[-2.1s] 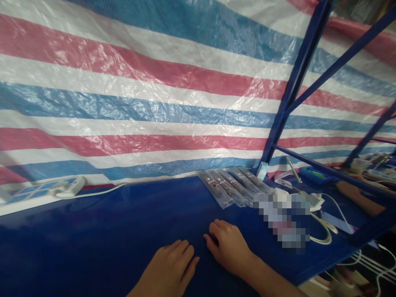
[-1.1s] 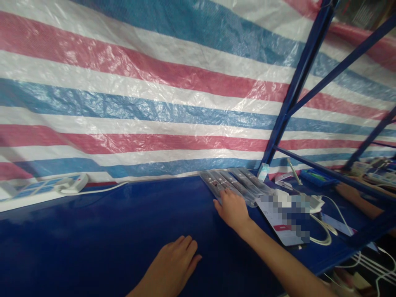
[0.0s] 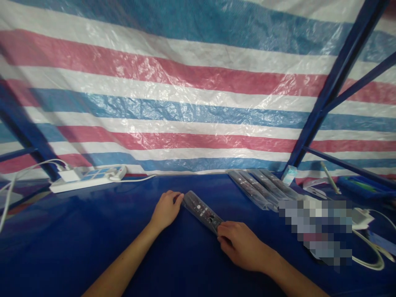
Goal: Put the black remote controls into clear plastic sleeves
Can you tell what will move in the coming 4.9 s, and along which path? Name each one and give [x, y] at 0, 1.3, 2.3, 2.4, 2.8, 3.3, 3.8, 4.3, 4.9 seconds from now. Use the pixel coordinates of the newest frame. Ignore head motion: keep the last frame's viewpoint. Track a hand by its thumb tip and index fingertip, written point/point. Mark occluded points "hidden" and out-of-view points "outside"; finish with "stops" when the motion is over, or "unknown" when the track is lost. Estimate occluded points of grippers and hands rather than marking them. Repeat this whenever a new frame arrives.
black remote control: [204, 214] [207, 217] [229, 221] [229, 222] [213, 221] [207, 224] [192, 207] [190, 206] [190, 206]
clear plastic sleeve: [203, 213] [207, 216] [227, 206] [224, 202] [189, 189] [153, 184] [179, 222] [182, 223] [182, 223]
black remote control: [250, 191] [250, 191] [250, 191] [250, 191] [250, 191] [250, 191] [250, 191] [250, 191] [244, 183]
clear plastic sleeve: [249, 190] [249, 190] [249, 190] [249, 190] [249, 190] [249, 190] [249, 190] [249, 190] [242, 182]
left hand: [182, 194]/[183, 196] [182, 192]/[183, 196] [211, 159]/[208, 165] [207, 153]/[203, 160] [179, 144]/[173, 150] [132, 146]/[124, 153] [166, 189]/[164, 194] [164, 187]/[161, 185] [163, 188]/[162, 185]
right hand: [221, 238]/[222, 247] [225, 217]/[235, 231] [235, 205]/[242, 220] [231, 214]/[238, 224] [225, 243]/[232, 234] [221, 242]/[231, 239] [196, 223]/[208, 221] [244, 190]/[251, 189] [243, 188]/[248, 186]

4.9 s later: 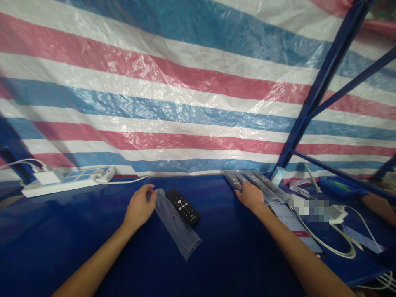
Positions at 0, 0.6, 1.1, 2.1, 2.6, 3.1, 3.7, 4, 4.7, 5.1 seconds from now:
black remote control: [237, 184] [221, 204] [225, 208] [236, 206] [239, 208] [236, 209] [226, 210] [209, 206] [205, 204] [205, 204]
clear plastic sleeve: [236, 183] [219, 202] [225, 208] [234, 201] [237, 195] [233, 189] [176, 166] [181, 203] stops
black remote control: [249, 181] [249, 181] [249, 181] [249, 181] [249, 181] [249, 181] [249, 181] [249, 181] [247, 188] [237, 202]
clear plastic sleeve: [247, 180] [247, 180] [247, 180] [247, 180] [247, 180] [247, 180] [247, 180] [247, 180] [247, 187] [235, 200]
left hand: [157, 190]/[156, 187] [189, 187]/[190, 184] [209, 186]/[206, 184] [222, 165]/[219, 169] [235, 156]/[231, 162] [233, 149]/[232, 157] [148, 135]/[145, 141] [164, 175]/[158, 181] [159, 188]/[159, 186] [203, 182]/[203, 184]
right hand: [237, 189]/[241, 187] [225, 211]/[231, 210] [243, 209]/[245, 217] [253, 208]/[253, 217] [242, 232]/[243, 221] [235, 229]/[238, 223] [236, 223]/[245, 229] [217, 218]/[223, 218] [249, 201]/[246, 202] [244, 220]/[243, 226]

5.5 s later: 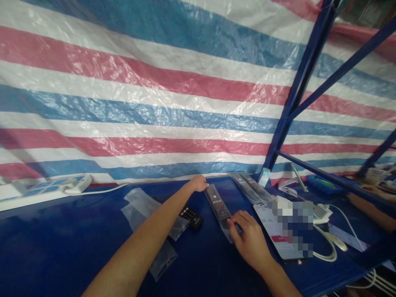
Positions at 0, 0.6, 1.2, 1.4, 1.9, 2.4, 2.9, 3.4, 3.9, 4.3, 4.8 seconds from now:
black remote control: [221, 211] [221, 207] [225, 207] [226, 206] [226, 209] [223, 214] [201, 205] stops
clear plastic sleeve: [220, 210] [220, 207] [223, 203] [223, 197] [218, 184] [195, 196] [177, 206] [180, 208] stops
black remote control: [247, 190] [247, 190] [247, 190] [247, 190] [247, 190] [247, 190] [247, 190] [245, 187] [236, 197] [230, 207] [232, 211]
clear plastic sleeve: [246, 189] [246, 189] [246, 189] [246, 189] [246, 189] [246, 189] [246, 189] [243, 187] [235, 195] [229, 206] [231, 211]
left hand: [211, 185]/[209, 182] [211, 187]/[208, 184] [207, 170]/[209, 172] [214, 158]/[213, 163] [214, 146]/[213, 151] unknown
right hand: [230, 219]/[230, 228] [231, 218]/[231, 227] [240, 212]/[238, 221] [240, 212]/[238, 218] [229, 226]/[231, 219] [227, 227]/[232, 227] [210, 211]/[214, 206] [251, 196]/[248, 195] [237, 213]/[232, 213] [235, 226]/[235, 232] [241, 219]/[240, 227]

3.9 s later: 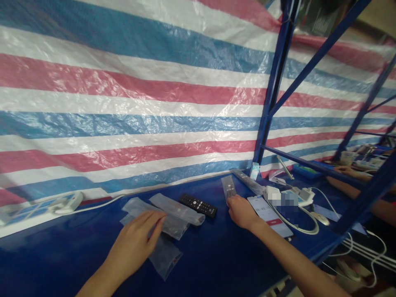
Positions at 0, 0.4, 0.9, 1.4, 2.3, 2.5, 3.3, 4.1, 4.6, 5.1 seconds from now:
black remote control: [231, 193] [226, 203] [229, 207] [230, 204] [232, 196] [232, 198] [220, 198] [211, 197] stops
clear plastic sleeve: [230, 191] [225, 202] [228, 206] [230, 203] [234, 186] [234, 180] [183, 155] [190, 198] [199, 197] [199, 197]
black remote control: [249, 182] [249, 182] [249, 182] [249, 182] [249, 182] [249, 182] [249, 182] [245, 180] [242, 189] [240, 207]
clear plastic sleeve: [248, 181] [248, 181] [248, 181] [248, 181] [248, 181] [248, 181] [248, 181] [244, 179] [242, 187] [239, 205]
left hand: [165, 220]/[168, 218] [207, 189]/[205, 191] [217, 187]/[215, 184] [218, 187]/[215, 184] [225, 153]/[225, 159] [227, 146]/[226, 154] [154, 136]/[156, 140] [164, 189]/[162, 192] [189, 186]/[187, 187] [229, 186]/[226, 183]
right hand: [233, 207]/[229, 208] [232, 218]/[233, 224] [237, 211]/[237, 219] [238, 211]/[238, 220] [241, 215]/[242, 208] [233, 215]/[235, 204] [227, 211]/[232, 209] [253, 186]/[252, 184] [239, 197]/[236, 197] [250, 223]/[248, 228]

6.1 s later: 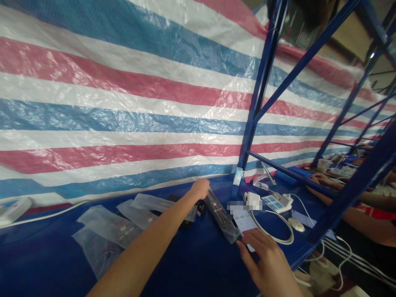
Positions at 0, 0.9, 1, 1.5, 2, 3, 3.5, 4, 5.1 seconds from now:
black remote control: [222, 217] [225, 209] [223, 209] [210, 208] [207, 223] [205, 193] [211, 197] [226, 205] [244, 271]
clear plastic sleeve: [221, 216] [220, 188] [217, 186] [196, 182] [191, 189] [181, 197] [173, 197] [211, 203] [214, 206]
left hand: [212, 190]/[210, 186] [219, 152]/[219, 158] [216, 149]/[218, 155] [193, 149]/[196, 154] [190, 155]/[191, 162] [158, 183]/[159, 184] [208, 195]/[201, 196] [212, 217]/[214, 219] [217, 230]/[221, 235]
right hand: [241, 239]/[240, 248] [225, 228]/[229, 219] [223, 227]/[227, 219] [216, 223]/[218, 224] [213, 241]/[219, 233] [211, 205]/[216, 198] [214, 209]/[219, 203] [229, 212]/[234, 212] [255, 293]/[256, 284]

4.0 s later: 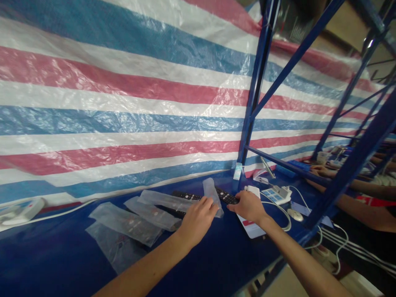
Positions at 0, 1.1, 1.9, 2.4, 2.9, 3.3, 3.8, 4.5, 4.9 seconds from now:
black remote control: [189, 197] [189, 197] [189, 197] [189, 197] [189, 197] [189, 197] [189, 197] [209, 202] [233, 218]
clear plastic sleeve: [169, 201] [169, 201] [169, 201] [169, 201] [169, 201] [169, 201] [169, 201] [191, 200] [201, 203]
black remote control: [226, 198] [244, 255] [234, 246] [225, 222] [220, 207] [217, 184] [223, 183] stops
clear plastic sleeve: [212, 196] [215, 199] [218, 202] [224, 219] [219, 205] [216, 182] [222, 182] stops
left hand: [213, 209]/[215, 210] [218, 221]/[222, 225] [224, 231]/[230, 237] [228, 250]/[231, 254] [212, 265]/[218, 269] [210, 264]/[217, 268] [202, 222]/[202, 223] [202, 223]/[208, 225] [203, 228]/[206, 233]
right hand: [229, 204]/[234, 204] [255, 273]/[255, 266] [243, 269]/[250, 269] [242, 246]/[241, 245] [220, 219]/[225, 215] [223, 190]/[225, 186] [207, 205]/[209, 191] [217, 217]/[222, 212] [244, 228]/[250, 234]

